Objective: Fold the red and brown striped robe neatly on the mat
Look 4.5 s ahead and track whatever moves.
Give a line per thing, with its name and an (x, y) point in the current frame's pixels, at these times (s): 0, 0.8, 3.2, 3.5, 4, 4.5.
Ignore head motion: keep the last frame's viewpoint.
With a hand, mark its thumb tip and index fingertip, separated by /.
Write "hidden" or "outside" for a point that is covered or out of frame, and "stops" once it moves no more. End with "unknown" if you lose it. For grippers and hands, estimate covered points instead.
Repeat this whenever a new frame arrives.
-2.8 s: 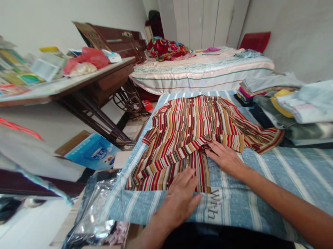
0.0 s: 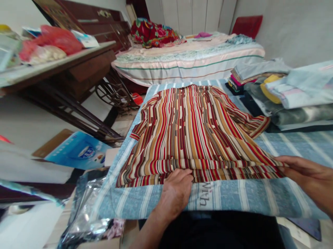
left hand: (190, 182)/(195, 181) (190, 184)/(194, 185) (165, 172)/(172, 169) (164, 171)/(171, 170) (160, 181)/(165, 183) (161, 182)/(164, 182)

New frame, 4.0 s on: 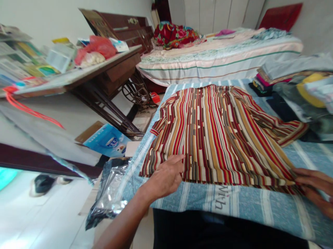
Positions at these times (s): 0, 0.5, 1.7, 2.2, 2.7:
red and brown striped robe: (210, 127) (210, 126) (204, 131) (205, 129) (203, 131)
left hand: (176, 174)/(182, 177) (178, 176)/(180, 176) (133, 176)/(137, 168) (137, 175)/(138, 172) (130, 178)/(130, 174)
right hand: (303, 191)/(293, 181) (295, 194)/(286, 183) (212, 184)/(211, 187) (218, 181)/(211, 185) (216, 186)/(205, 189)

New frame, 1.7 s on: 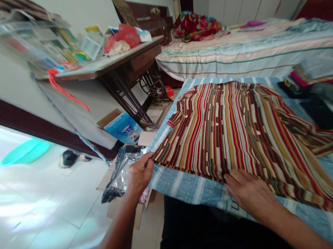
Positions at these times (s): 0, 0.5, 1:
left hand: (151, 160)/(154, 154) (155, 160)/(155, 157) (148, 162)/(147, 159)
right hand: (229, 181)/(228, 183) (235, 179)/(227, 182) (233, 183)/(221, 184)

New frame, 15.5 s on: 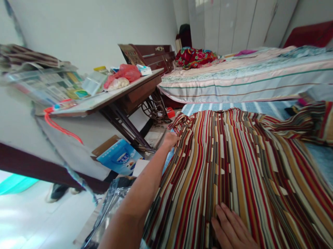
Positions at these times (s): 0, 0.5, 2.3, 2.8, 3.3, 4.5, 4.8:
red and brown striped robe: (226, 169) (228, 167) hidden (231, 168) (226, 150) (222, 155) (222, 154)
left hand: (180, 139)/(179, 141) (181, 158)/(175, 158) unknown
right hand: (212, 244)/(213, 220) (211, 242)/(213, 219) (210, 240)/(211, 218) (209, 227)/(208, 212) (232, 165)/(229, 165) (242, 112)/(251, 113) (251, 112)/(252, 110)

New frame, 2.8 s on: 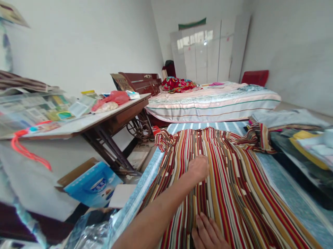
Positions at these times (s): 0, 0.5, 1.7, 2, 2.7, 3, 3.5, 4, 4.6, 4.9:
red and brown striped robe: (208, 180) (205, 164) (205, 171) (205, 170) (204, 169) (204, 164) (204, 165) (205, 167) stops
left hand: (207, 168)/(207, 166) (218, 168)/(208, 156) (220, 168)/(211, 156) (219, 168)/(211, 155) (218, 169)/(209, 156) (216, 161)/(209, 155) (212, 142)/(204, 137) (213, 142)/(206, 137) stops
right hand: (192, 244)/(192, 229) (209, 177)/(207, 178) (217, 131)/(223, 132) (223, 132)/(224, 129) (230, 133)/(232, 130) (230, 131)/(234, 130) (233, 135)/(235, 134) (234, 133)/(236, 131) (218, 138)/(221, 134) (213, 136)/(217, 132)

